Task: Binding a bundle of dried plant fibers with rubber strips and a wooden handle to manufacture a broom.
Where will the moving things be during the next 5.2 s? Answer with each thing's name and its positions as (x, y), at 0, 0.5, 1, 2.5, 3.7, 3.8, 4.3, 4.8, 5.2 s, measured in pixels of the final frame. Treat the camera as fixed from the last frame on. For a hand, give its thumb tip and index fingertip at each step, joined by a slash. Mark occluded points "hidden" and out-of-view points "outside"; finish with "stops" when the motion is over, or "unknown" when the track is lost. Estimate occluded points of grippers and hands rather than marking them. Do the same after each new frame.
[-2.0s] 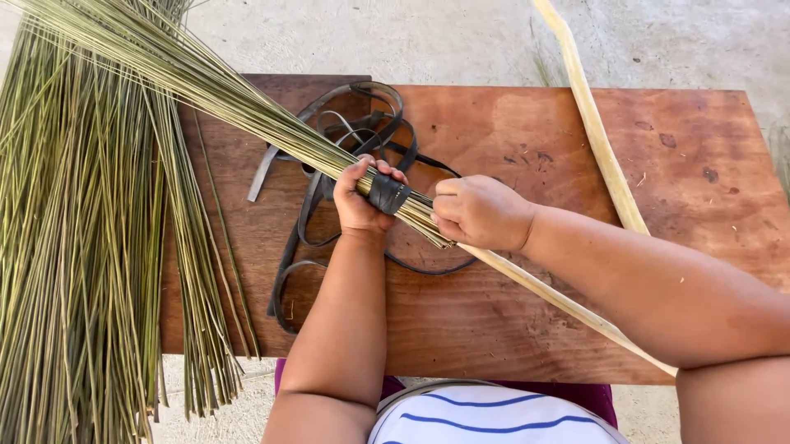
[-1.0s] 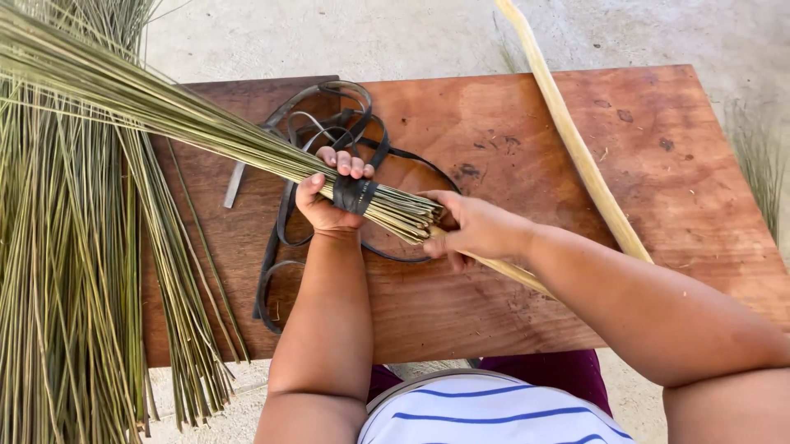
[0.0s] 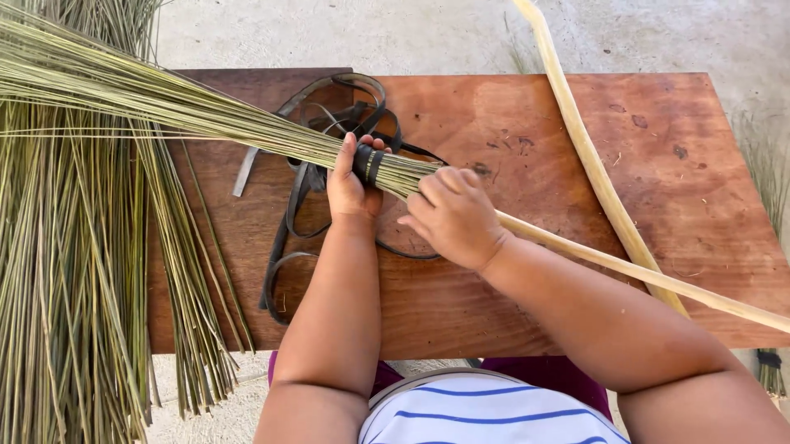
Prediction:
left hand: (346, 135)/(358, 139) (347, 133)/(358, 141) (350, 135)/(355, 139) (364, 142)/(358, 142) (330, 130)/(349, 139) (330, 130)/(350, 138) (333, 129)/(350, 139) (338, 132)/(353, 141) (342, 131)/(356, 140)
right hand: (403, 222)/(412, 196) (398, 205)/(402, 198) (418, 196)/(417, 189) (424, 208)/(429, 198) (433, 202)/(437, 191) (429, 203)/(435, 191) (407, 201)/(413, 182) (407, 194)/(407, 180) (407, 190)/(402, 177)

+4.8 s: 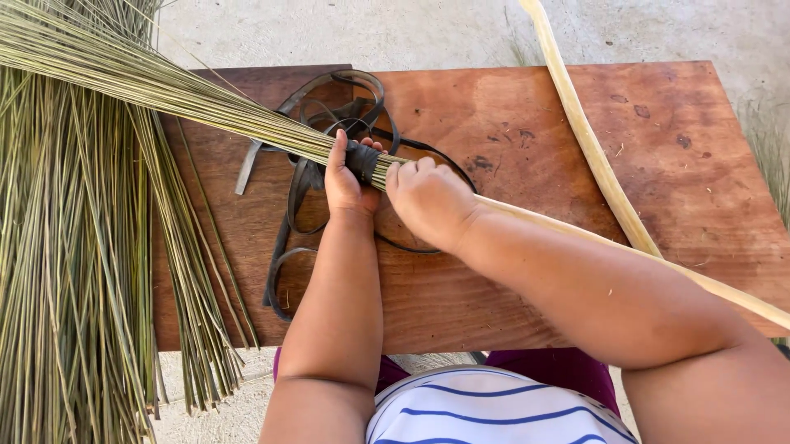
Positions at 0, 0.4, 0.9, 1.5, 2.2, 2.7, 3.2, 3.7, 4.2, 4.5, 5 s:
left hand: (337, 130)/(353, 140) (341, 130)/(356, 138) (344, 135)/(356, 142) stops
right hand: (409, 192)/(408, 178) (408, 189)/(403, 175) (397, 188)/(396, 172) (386, 189)/(409, 183) (401, 195)/(422, 187) (435, 134)/(424, 153) (400, 133)/(398, 152) (421, 217)/(414, 207) (425, 217)/(423, 213) (425, 211)/(422, 210) (418, 214)/(412, 203)

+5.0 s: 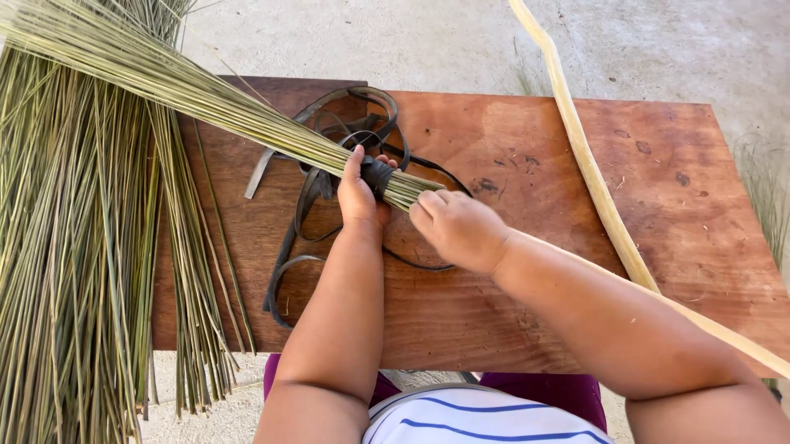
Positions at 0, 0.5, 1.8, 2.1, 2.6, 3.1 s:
left hand: (357, 148)/(371, 155) (356, 148)/(369, 156) (365, 159)/(378, 166) (359, 157)/(374, 163) (353, 151)/(369, 149) (375, 156)/(366, 149)
right hand: (425, 226)/(420, 215) (416, 222)/(414, 211) (388, 199)/(407, 177) (432, 214)/(446, 187) (433, 213)/(442, 183) (433, 211)/(436, 196)

